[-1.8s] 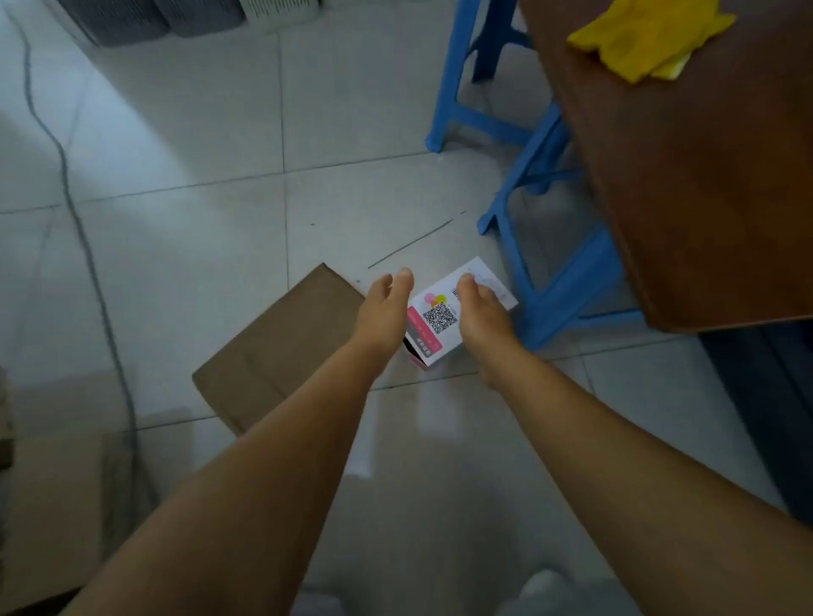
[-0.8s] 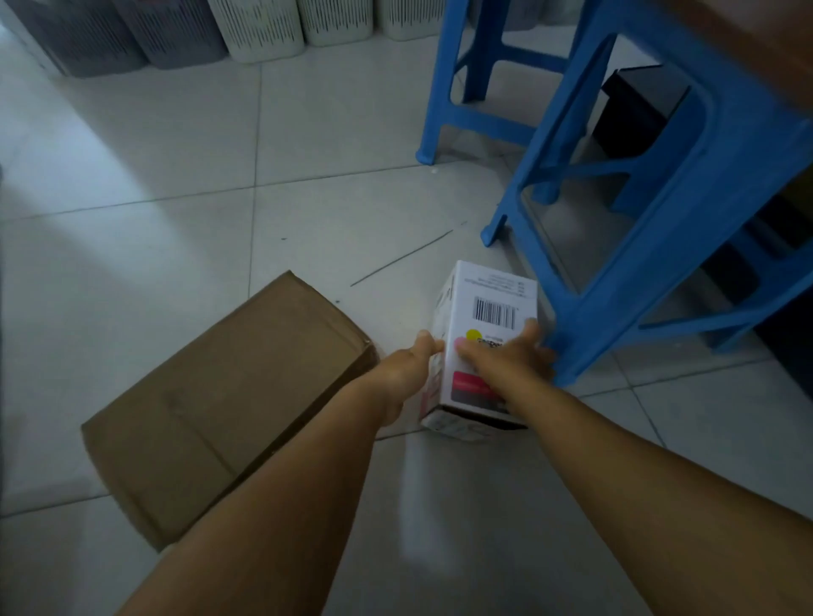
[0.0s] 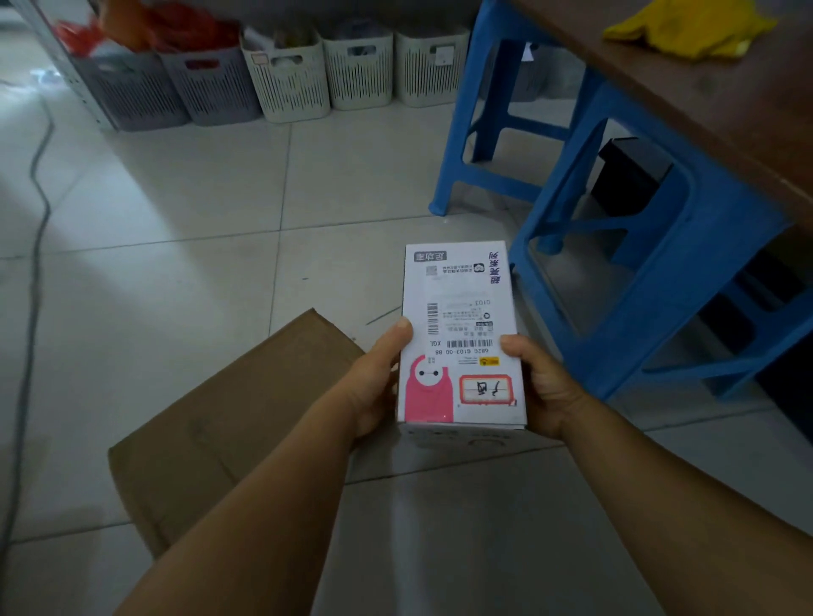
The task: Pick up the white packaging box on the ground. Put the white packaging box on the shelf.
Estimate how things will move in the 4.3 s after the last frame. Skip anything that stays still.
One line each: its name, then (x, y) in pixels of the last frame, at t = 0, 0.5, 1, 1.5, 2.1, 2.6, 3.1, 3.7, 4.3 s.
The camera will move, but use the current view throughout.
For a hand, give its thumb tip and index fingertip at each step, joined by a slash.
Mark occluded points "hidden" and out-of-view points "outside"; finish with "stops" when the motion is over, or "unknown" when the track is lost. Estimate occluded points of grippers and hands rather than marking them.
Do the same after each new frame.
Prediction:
white and pink packaging box: (460, 337) (446, 352) (467, 352) (447, 322) (418, 264) (430, 255) (432, 252) (430, 76) hidden
left hand: (414, 321)/(432, 341) (434, 349)/(411, 319) (435, 378)/(430, 285) (445, 378)/(419, 267) (405, 284)/(399, 270) (414, 271)/(399, 258) (392, 255)/(397, 258) outside/(364, 126) unknown
right hand: (490, 350)/(463, 336) (458, 365)/(483, 316) (456, 394)/(450, 293) (439, 368)/(419, 271) (441, 281)/(463, 232) (447, 270)/(474, 215) (443, 273)/(475, 216) (545, 7)/(503, 39) unknown

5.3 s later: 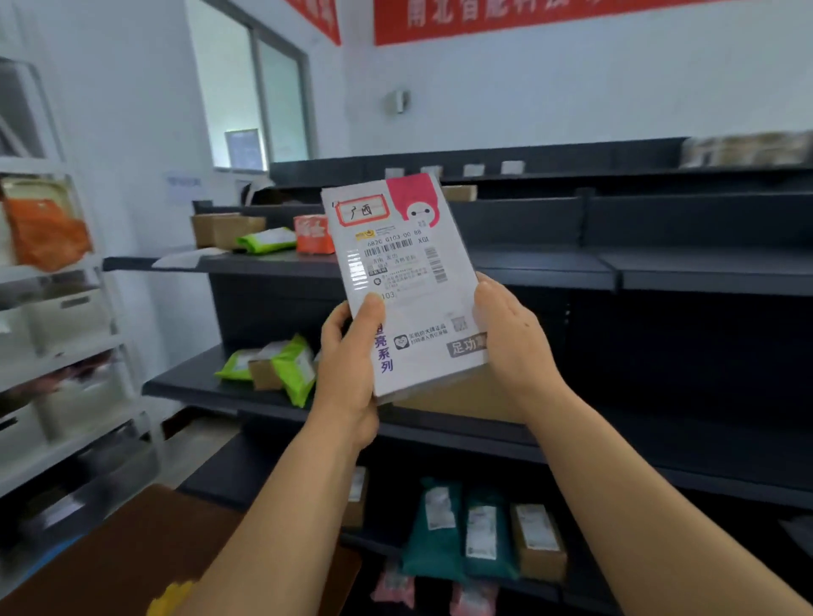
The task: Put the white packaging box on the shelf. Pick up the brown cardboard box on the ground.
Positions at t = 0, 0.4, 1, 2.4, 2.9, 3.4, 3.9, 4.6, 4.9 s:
white and pink packaging box: (409, 287) (629, 194) outside outside outside hidden hidden hidden hidden
left hand: (380, 297)/(374, 296) (571, 200)/(578, 203) outside outside outside/(776, 171) (545, 325)/(546, 324) outside outside outside
right hand: (477, 290)/(439, 285) (697, 229)/(665, 190) outside outside outside (605, 298)/(580, 320) (288, 548)/(268, 596) outside outside

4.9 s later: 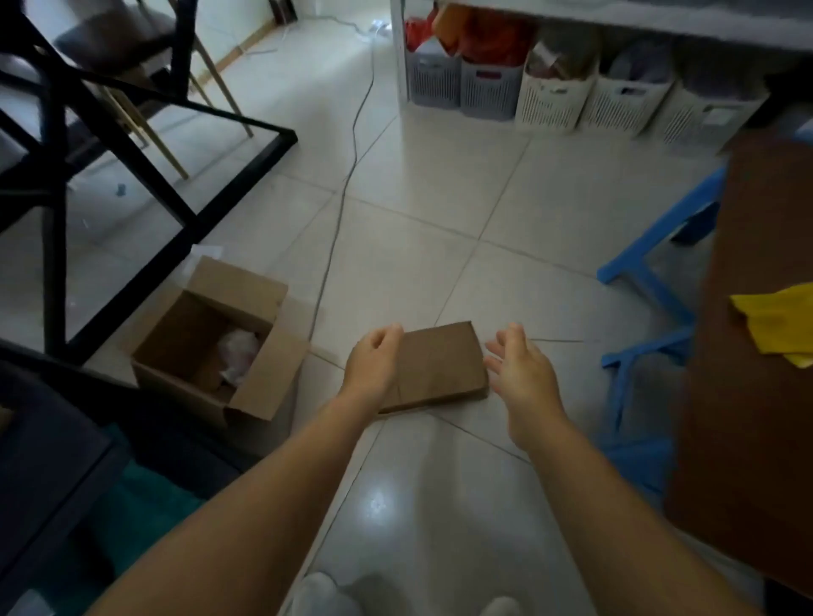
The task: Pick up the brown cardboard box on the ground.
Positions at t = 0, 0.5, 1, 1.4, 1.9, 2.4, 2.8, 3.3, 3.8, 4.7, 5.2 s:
brown cardboard box: (426, 368) (419, 371) (422, 365) (428, 373) (426, 369) (451, 377) (445, 374) (437, 356) (438, 359) (422, 339) (431, 334)
left hand: (397, 324)/(405, 336) (390, 357)/(370, 347) (397, 373)/(372, 338) (395, 365)/(391, 364) (431, 375)/(408, 341) (424, 358)/(440, 365) (404, 355)/(411, 355) (405, 361)/(398, 350) (435, 375)/(443, 338) (416, 348)/(386, 319) (401, 338)/(393, 326)
right hand: (511, 323)/(486, 333) (433, 368)/(448, 380) (431, 372)/(458, 370) (435, 373)/(472, 372) (429, 352)/(439, 351) (426, 372)/(483, 353) (449, 376)/(485, 357) (449, 377)/(474, 345) (433, 382)/(448, 325) (419, 351)/(437, 312) (440, 351)/(480, 322)

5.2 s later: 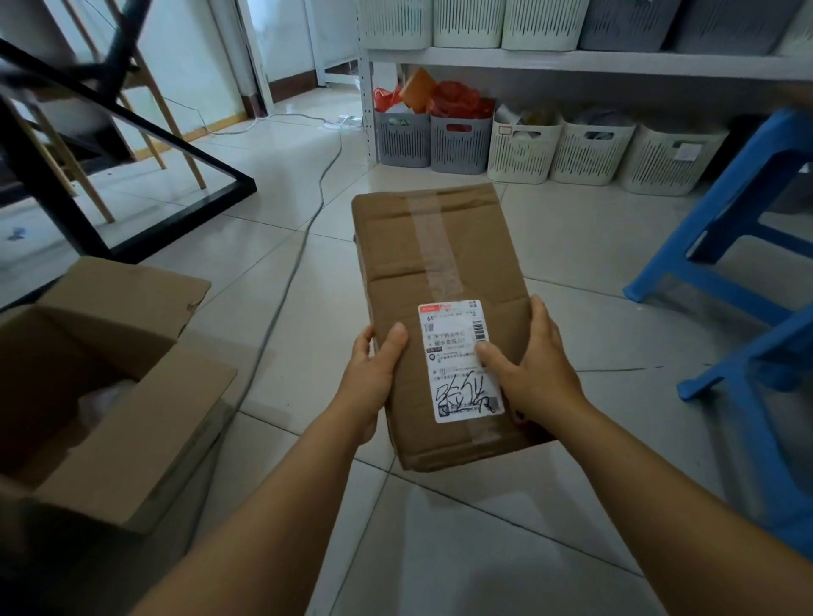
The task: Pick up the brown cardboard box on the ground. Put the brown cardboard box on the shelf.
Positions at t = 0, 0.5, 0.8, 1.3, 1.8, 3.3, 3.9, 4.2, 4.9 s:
brown cardboard box: (451, 326) (443, 305) (442, 302) (445, 299) (388, 97) hidden hidden hidden hidden
left hand: (405, 325)/(385, 325) (383, 309)/(387, 306) (381, 306)/(385, 302) (389, 303)/(375, 302) (312, 142)/(251, 129) unknown
right hand: (476, 342)/(535, 290) (492, 308)/(530, 275) (458, 330)/(522, 278) (505, 303)/(527, 276) (519, 18)/(504, 71) unknown

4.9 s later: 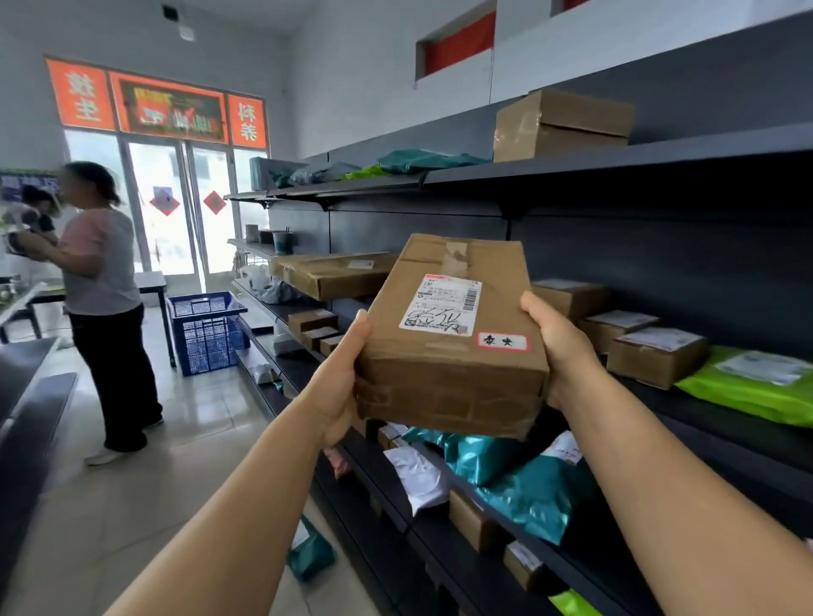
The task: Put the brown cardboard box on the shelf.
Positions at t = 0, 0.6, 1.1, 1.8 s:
brown cardboard box: (455, 333) (387, 266) (424, 275) (429, 284)
left hand: (367, 311)/(404, 333) (349, 236)/(358, 254) (394, 245)/(405, 264) (400, 256)/(407, 268)
right hand: (517, 295)/(503, 309) (439, 234)/(420, 255) (451, 250)/(452, 271) (454, 261)/(470, 276)

